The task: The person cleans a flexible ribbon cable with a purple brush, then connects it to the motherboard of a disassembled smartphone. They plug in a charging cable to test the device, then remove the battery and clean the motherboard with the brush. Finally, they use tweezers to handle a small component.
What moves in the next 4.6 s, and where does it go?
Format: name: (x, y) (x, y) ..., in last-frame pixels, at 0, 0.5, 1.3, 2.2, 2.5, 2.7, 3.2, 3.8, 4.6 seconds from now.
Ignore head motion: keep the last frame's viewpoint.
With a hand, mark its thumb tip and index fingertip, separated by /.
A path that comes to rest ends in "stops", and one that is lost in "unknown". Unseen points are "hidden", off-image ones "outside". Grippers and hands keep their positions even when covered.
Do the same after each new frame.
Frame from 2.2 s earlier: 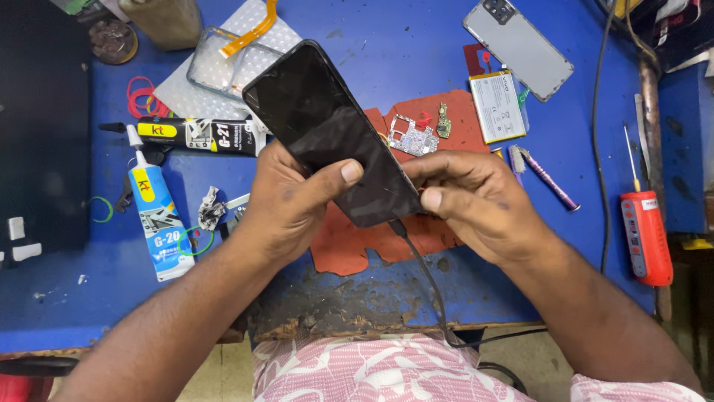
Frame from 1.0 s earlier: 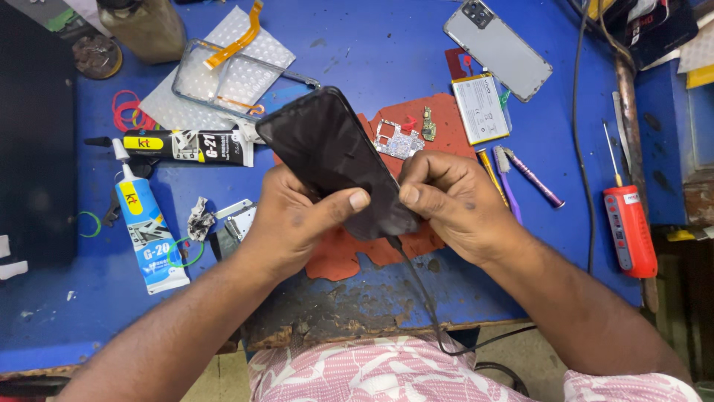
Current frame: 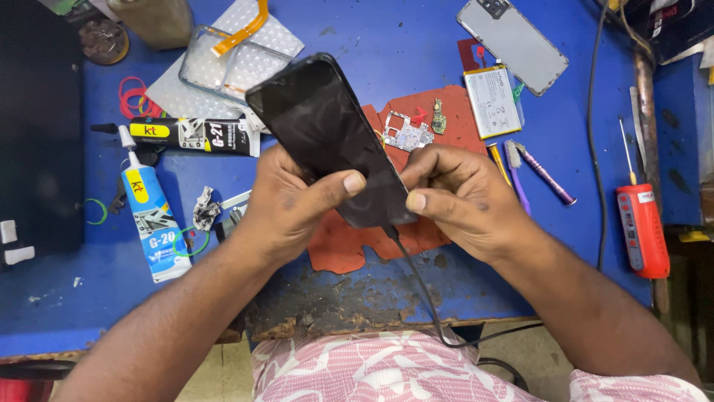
black smartphone with open back: (330, 141) (355, 161) (372, 189) (365, 179) (372, 189) (343, 149) (324, 165) (320, 162) (324, 168)
black charging cable: (428, 294) (430, 306) (418, 313) (418, 317) (419, 313) (436, 301) (432, 308) (389, 308) (377, 313)
left hand: (358, 181)/(364, 159) (374, 199)/(380, 183) (384, 226)/(391, 211) (381, 217)/(386, 200) (384, 222)/(390, 208) (372, 196)/(375, 181) (338, 175)/(335, 107) (347, 190)/(347, 102) (352, 177)/(360, 138)
right hand: (416, 199)/(411, 187) (418, 194)/(428, 203) (432, 180)/(416, 203) (421, 197)/(435, 210) (430, 180)/(417, 206) (417, 203)/(412, 192) (392, 225)/(397, 193) (408, 197)/(395, 182) (387, 217)/(376, 195)

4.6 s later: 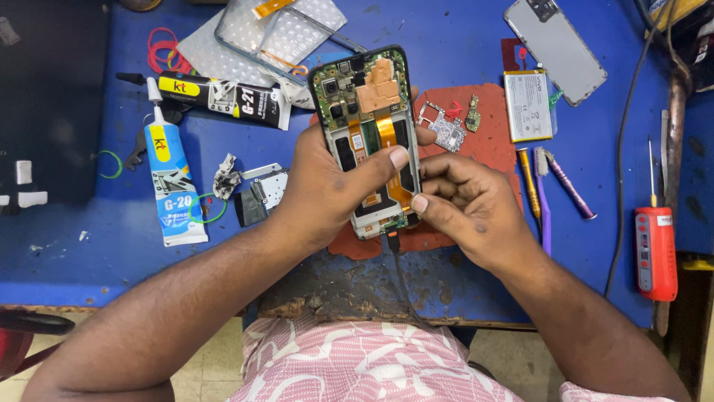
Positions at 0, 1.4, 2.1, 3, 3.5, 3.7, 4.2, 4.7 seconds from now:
black smartphone with open back: (367, 143) (365, 144) (410, 163) (416, 162) (416, 163) (414, 165) (398, 174) (388, 182)
black charging cable: (404, 293) (400, 292) (433, 286) (440, 283) (439, 281) (433, 286) (411, 305) (396, 318)
left hand: (401, 154)/(410, 117) (390, 140)/(396, 124) (397, 156)/(402, 95) (409, 169)/(416, 110) (412, 173)/(420, 114) (402, 170)/(427, 132) (398, 157)/(418, 146) (402, 163)/(405, 155)
right hand: (421, 201)/(411, 179) (412, 204)/(410, 175) (424, 176)/(446, 156) (430, 171)/(440, 155) (427, 174)/(435, 152) (425, 178)/(434, 151) (435, 183)/(417, 151) (427, 198)/(410, 172)

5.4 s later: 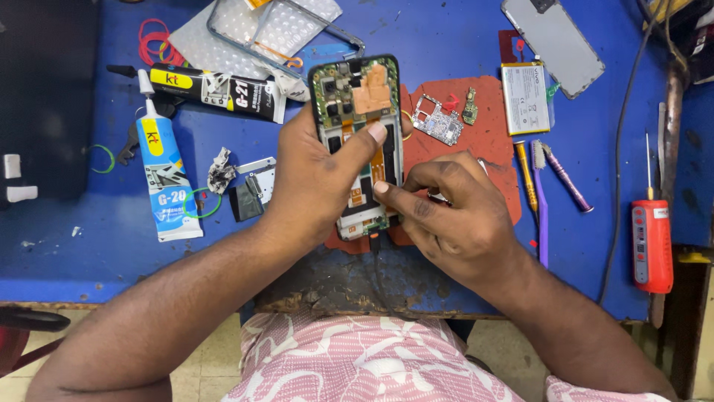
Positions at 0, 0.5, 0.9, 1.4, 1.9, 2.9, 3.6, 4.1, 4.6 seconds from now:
black smartphone with open back: (358, 147) (350, 137) (372, 117) (386, 190) (390, 186) (395, 187) (398, 198) stops
black charging cable: (379, 293) (394, 290) (448, 269) (502, 261) (499, 251) (503, 259) (496, 271) (490, 270) (490, 273)
left hand: (378, 128)/(380, 112) (370, 114)/(374, 94) (373, 95)/(330, 9) (412, 190)/(402, 170) (425, 182)/(405, 174) (435, 184)/(412, 179) (436, 189)/(413, 185) (428, 191)/(407, 182) (417, 199)/(407, 185)
right hand: (400, 206)/(379, 183) (413, 196)/(399, 157) (433, 184)/(429, 130) (450, 196)/(438, 154) (453, 192)/(449, 159) (452, 192)/(458, 164) (452, 197)/(453, 164) (440, 189)/(445, 162) (429, 195)/(435, 162)

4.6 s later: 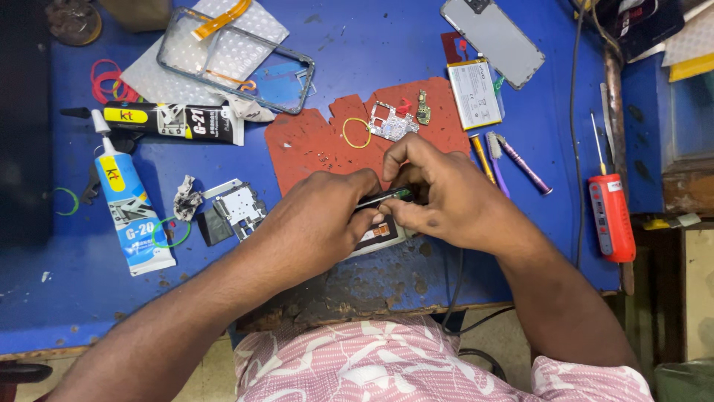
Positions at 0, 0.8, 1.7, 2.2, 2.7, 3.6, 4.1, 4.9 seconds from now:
black smartphone with open back: (359, 221) (338, 235) (341, 247) (341, 231) (349, 151) (346, 161) (345, 160) (348, 168)
black charging cable: (459, 285) (453, 293) (443, 296) (442, 295) (375, 305) (359, 307) stops
left hand: (379, 218)/(368, 203) (347, 228)/(357, 202) (342, 242)/(340, 221) (337, 207)/(342, 177) (375, 170)/(341, 106) (366, 165)/(340, 114) (361, 159)/(346, 129) (359, 162)/(354, 136)
right hand: (390, 211)/(392, 178) (388, 209)/(393, 178) (385, 226)/(374, 193) (382, 216)/(379, 200) (384, 185)/(402, 172) (371, 198)/(388, 179) (372, 199)/(388, 180) (374, 180)/(395, 183)

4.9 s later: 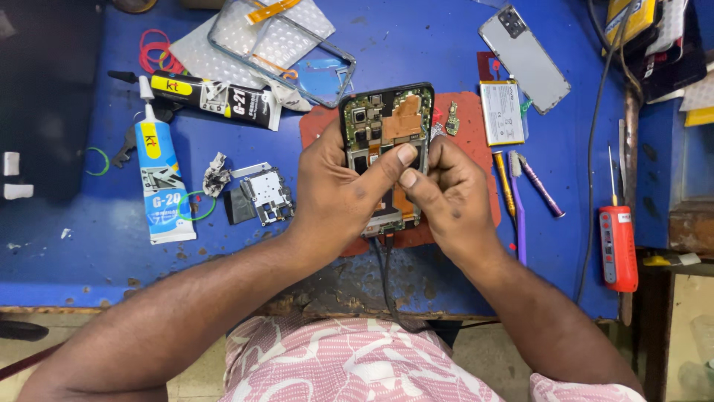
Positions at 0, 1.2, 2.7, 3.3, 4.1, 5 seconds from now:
black smartphone with open back: (388, 160) (365, 141) (372, 146) (375, 141) (370, 146) (388, 167)
silver phone battery with yellow edges: (502, 113) (502, 113) (526, 87) (395, 167) (381, 170) (393, 191)
black charging cable: (386, 293) (393, 281) (411, 281) (410, 284) (412, 285) (403, 289)
left hand: (404, 152)/(402, 128) (382, 126)/(372, 108) (374, 129)/(376, 100) (328, 102)/(364, 60) (388, 156)/(366, 61) (398, 176)/(396, 82)
right hand: (407, 175)/(425, 181) (456, 152)/(458, 131) (575, 83)/(545, 45) (383, 204)/(403, 146) (386, 201)/(392, 166) (429, 165)/(416, 135)

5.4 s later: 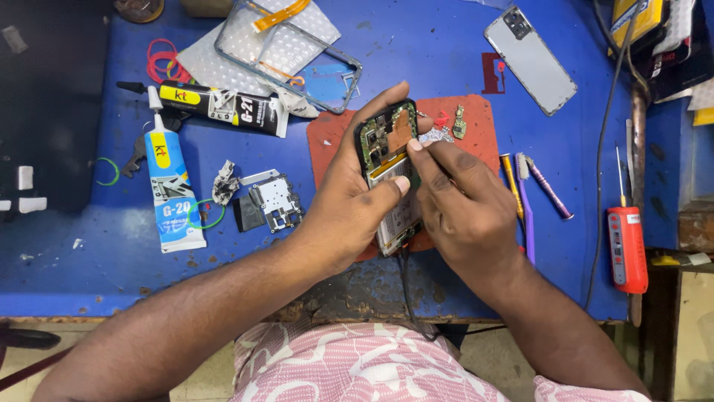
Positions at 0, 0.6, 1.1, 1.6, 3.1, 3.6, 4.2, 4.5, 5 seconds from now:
black smartphone with open back: (390, 176) (389, 178) (386, 177) (387, 178) (395, 166) (430, 152) (394, 117) stops
silver phone battery with yellow edges: (396, 201) (395, 202) (392, 204) (394, 203) (407, 186) hidden hidden hidden hidden
black charging cable: (406, 297) (404, 300) (402, 300) (405, 303) (438, 303) (472, 297) (445, 281) stops
left hand: (402, 186)/(400, 90) (401, 187)/(398, 89) (397, 187)/(397, 95) (400, 186)/(396, 92) (415, 186)/(371, 76) (399, 148)/(401, 129) (372, 118)/(358, 113) (366, 117)/(360, 101) (366, 112)/(362, 102)
right hand: (425, 177)/(414, 144) (433, 168)/(423, 141) (420, 179)/(411, 145) (433, 176)/(417, 145) (390, 222)/(405, 142) (486, 172)/(423, 150) (419, 189)/(411, 152) (415, 184)/(411, 157) (416, 183)/(413, 154)

